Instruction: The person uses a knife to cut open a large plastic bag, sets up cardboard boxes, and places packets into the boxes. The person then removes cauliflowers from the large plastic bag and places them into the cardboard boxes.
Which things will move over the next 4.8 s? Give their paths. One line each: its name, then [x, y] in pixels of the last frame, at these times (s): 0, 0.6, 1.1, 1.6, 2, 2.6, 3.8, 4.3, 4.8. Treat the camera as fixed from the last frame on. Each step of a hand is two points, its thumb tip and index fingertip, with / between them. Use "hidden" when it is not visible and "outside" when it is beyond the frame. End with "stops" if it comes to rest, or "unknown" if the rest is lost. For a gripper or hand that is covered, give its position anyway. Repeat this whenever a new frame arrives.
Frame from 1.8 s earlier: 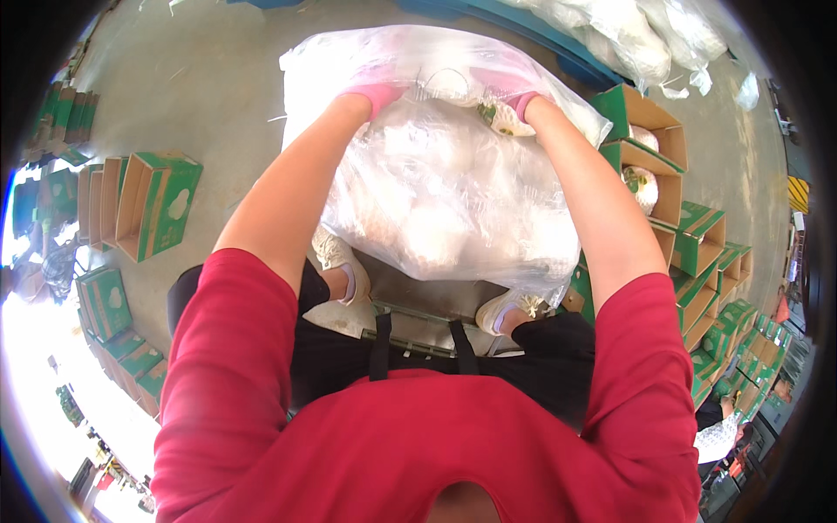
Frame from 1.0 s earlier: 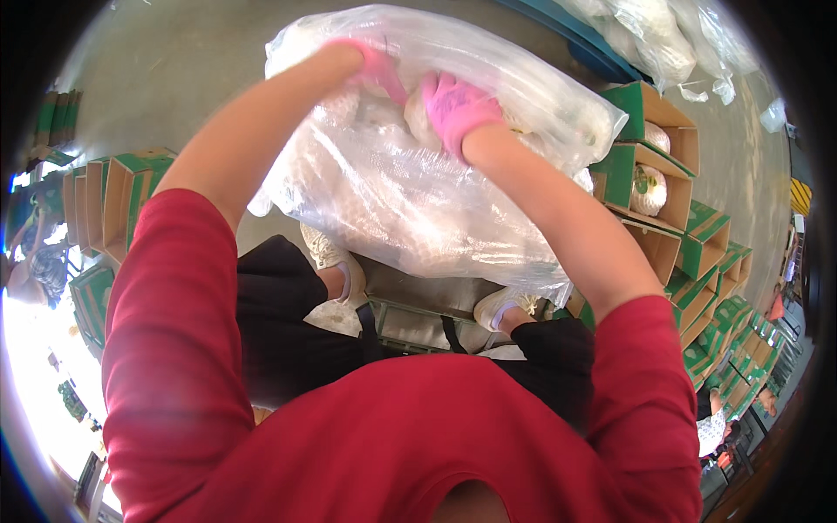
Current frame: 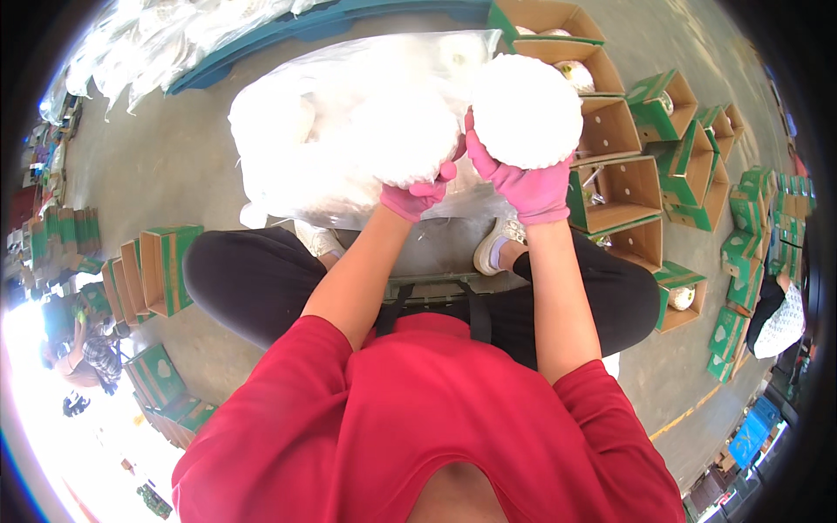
white foam-netted produce: [526, 111] [644, 142] [612, 111] [497, 71] [472, 68] [488, 80] [531, 143] [534, 135] [528, 153]
white foam-netted produce: [408, 133] [486, 125] [371, 96] [349, 147] [349, 147] [349, 147] hidden hidden [383, 133]
left hand: [394, 126]/[448, 118] [462, 95]/[529, 109] [359, 97]/[346, 78] [453, 103]/[398, 51] [484, 126]/[423, 39] [487, 111]/[430, 37] [309, 140]/[310, 129] [406, 148]/[389, 113] [394, 147]/[369, 116]
right hand: [566, 121]/[515, 87] [678, 169]/[638, 122] [667, 134]/[612, 93] [583, 68]/[509, 49] [567, 64]/[490, 48] [570, 86]/[500, 91] [525, 129]/[533, 129] [517, 127]/[534, 131] [526, 142]/[525, 141]

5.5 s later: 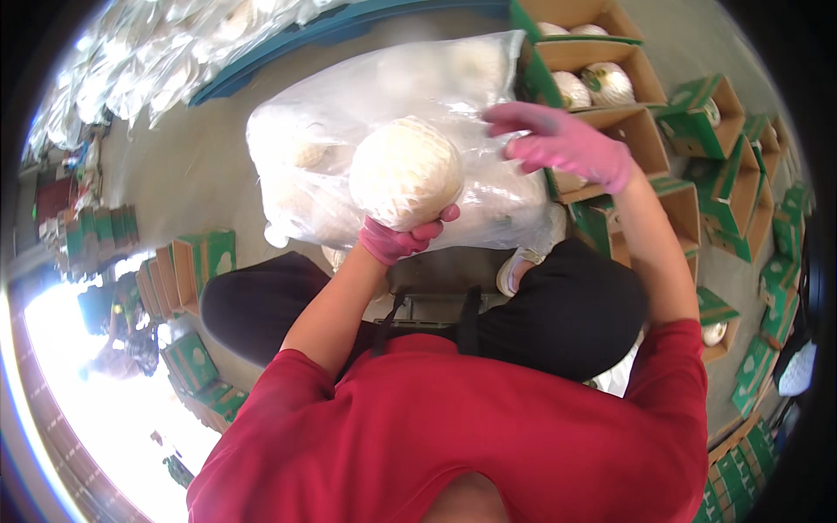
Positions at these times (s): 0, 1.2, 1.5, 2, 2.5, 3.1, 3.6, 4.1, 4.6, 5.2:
white foam-netted produce: [405, 174] [607, 152] stops
white foam-netted produce: hidden hidden hidden hidden hidden [372, 200] [340, 156] [300, 139] [277, 139] [271, 144]
white foam-netted produce: hidden hidden hidden hidden hidden [415, 212] [407, 149] [416, 158] [398, 189] [429, 150]
large clear plastic bag: [392, 137] [392, 137] [392, 137] [401, 158] [400, 168] [401, 150] stops
left hand: [398, 167]/[451, 181] [597, 143]/[579, 135] [418, 125]/[410, 126] [375, 241]/[368, 247] [360, 230]/[344, 184] [352, 219]/[351, 180] [305, 146]/[339, 138] [299, 141]/[342, 131] [221, 152]/[259, 110] [245, 120]/[293, 91]
right hand: [514, 147]/[488, 120] [639, 212]/[617, 200] [652, 158]/[646, 133] [392, 194]/[411, 186] [369, 245]/[407, 203] [405, 205]/[418, 191] [416, 178]/[427, 120] [387, 140]/[432, 121] [411, 214]/[416, 153] [472, 135]/[431, 132]

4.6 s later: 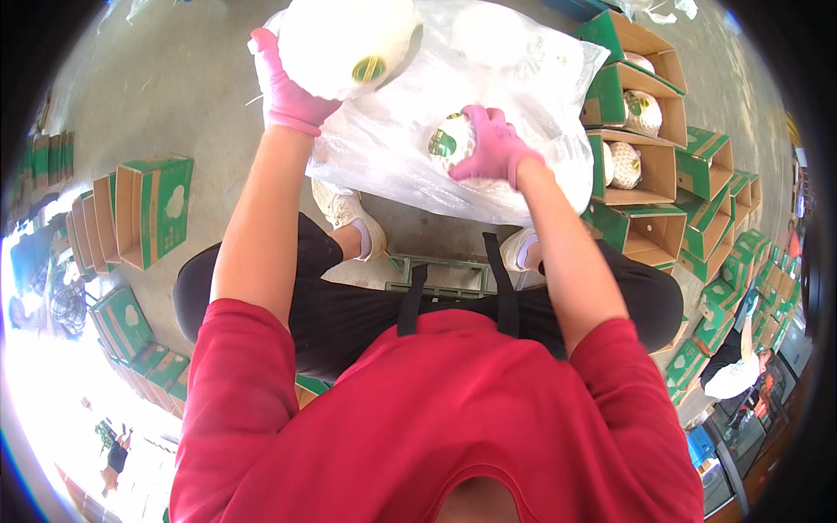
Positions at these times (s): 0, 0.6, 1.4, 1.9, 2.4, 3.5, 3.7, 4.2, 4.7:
white foam-netted produce: [347, 39] [349, 41] [647, 235] [641, 245] [620, 225] stops
white foam-netted produce: [455, 144] [530, 121] [692, 290] [671, 225] [638, 232] stops
left hand: [250, 35]/outside outside [637, 245]/[650, 187] [658, 226]/[635, 238] [628, 241]/[609, 235] [624, 224]/[634, 212] [447, 92]/[443, 87] [375, 33]/[361, 27] [372, 59]/[360, 42]
right hand: [457, 174]/[470, 110] [573, 125]/[520, 101] [709, 326]/[698, 281] [655, 222]/[683, 222] [627, 234]/[629, 216] [668, 257]/[667, 245] [658, 214]/[649, 185] [456, 83]/[457, 75] [449, 56]/[459, 30]

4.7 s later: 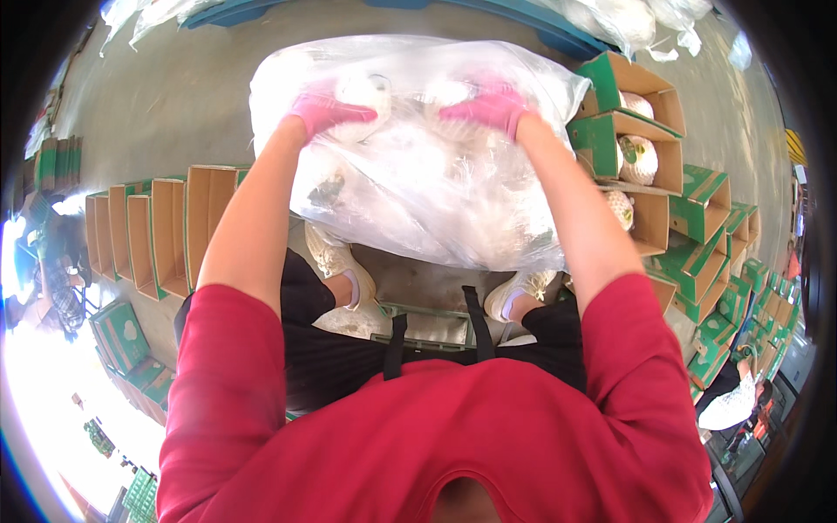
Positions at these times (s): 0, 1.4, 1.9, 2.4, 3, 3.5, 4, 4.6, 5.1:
white foam-netted produce: [454, 105] [638, 248] [626, 372] [565, 307] [566, 290] [559, 292] stops
white foam-netted produce: [357, 105] [367, 67] [631, 69] [616, 156] [613, 305] [586, 291] stops
green cardboard box: [638, 218] [638, 218] [638, 218] [638, 218] [638, 218] [638, 218] [602, 194] [668, 256] [692, 332]
green cardboard box: [640, 294] [640, 294] [640, 294] [640, 294] [640, 294] [640, 294] [628, 266] [677, 288] [707, 325]
green cardboard box: [635, 362] [635, 362] [635, 362] [635, 362] [635, 362] [635, 362] [617, 326] [678, 323] [718, 335]
left hand: [369, 111]/[360, 90] [327, 157]/[459, 122] [729, 275]/[729, 306] [722, 288]/[717, 281] [643, 382]/[669, 368] [665, 283]/[674, 260] [579, 166]/[573, 142] [642, 276]/[625, 248] [646, 239]/[629, 206]
right hand: [446, 109]/[459, 79] [630, 371]/[651, 291] [648, 416]/[648, 389] [602, 314]/[584, 320] [569, 331]/[602, 311] [593, 346]/[606, 337] [584, 337]/[592, 328] [688, 333]/[694, 329] [586, 370]/[586, 377]

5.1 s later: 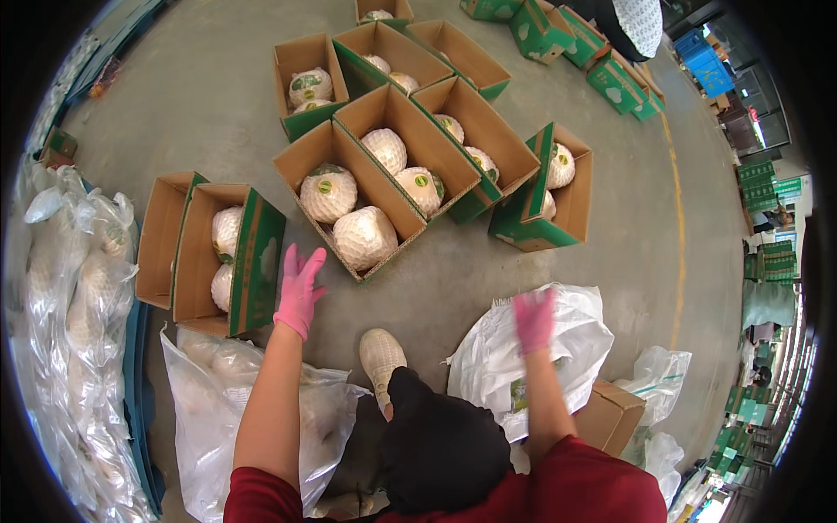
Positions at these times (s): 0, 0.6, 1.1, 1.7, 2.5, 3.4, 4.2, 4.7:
green cardboard box: [165, 238] [165, 238] [165, 238] [360, 326] [463, 269] [463, 269] hidden hidden
green cardboard box: [229, 259] [229, 259] [229, 259] [348, 235] [490, 202] [490, 202] hidden hidden
left hand: [314, 252]/[295, 246] [493, 223]/[449, 198] [212, 235]/[186, 208] [328, 291]/[345, 274] [223, 410]/[204, 383] outside outside outside
right hand: [521, 296]/[538, 284] [592, 172]/[589, 163] [346, 310]/[349, 297] [382, 340]/[368, 333] [674, 328]/[681, 290] [292, 436]/[247, 379] [296, 489]/[282, 479] outside

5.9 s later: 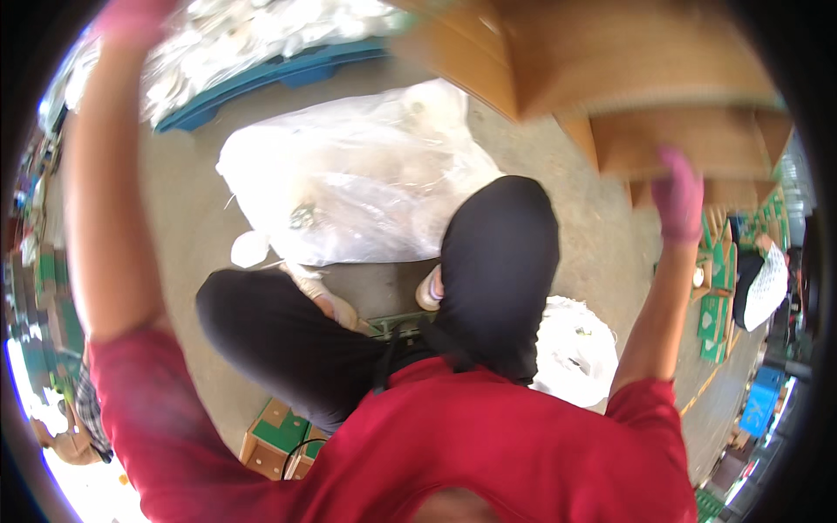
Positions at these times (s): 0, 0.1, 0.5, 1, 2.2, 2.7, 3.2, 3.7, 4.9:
green cardboard box: [700, 194] [691, 272] [633, 294] [625, 266] stops
green cardboard box: [680, 144] [685, 222] [609, 238] [611, 213] stops
green cardboard box: [615, 59] [664, 141] [583, 194] [586, 161] stops
green cardboard box: [578, 62] [637, 61] [564, 146] [555, 118] stops
green cardboard box: hidden hidden [531, 96] [535, 75] stops
bunch of small green and silver packets: hidden hidden hidden hidden [594, 395] [658, 301] [650, 280] [619, 191] [628, 112]
right hand: [662, 173]/[656, 149] [662, 251]/[663, 239] [608, 270]/[599, 274] [567, 365]/[562, 372] [598, 396]/[604, 388] [666, 301]/[656, 280] [666, 259]/[653, 250] [626, 144]/[617, 150] [623, 112]/[627, 102]

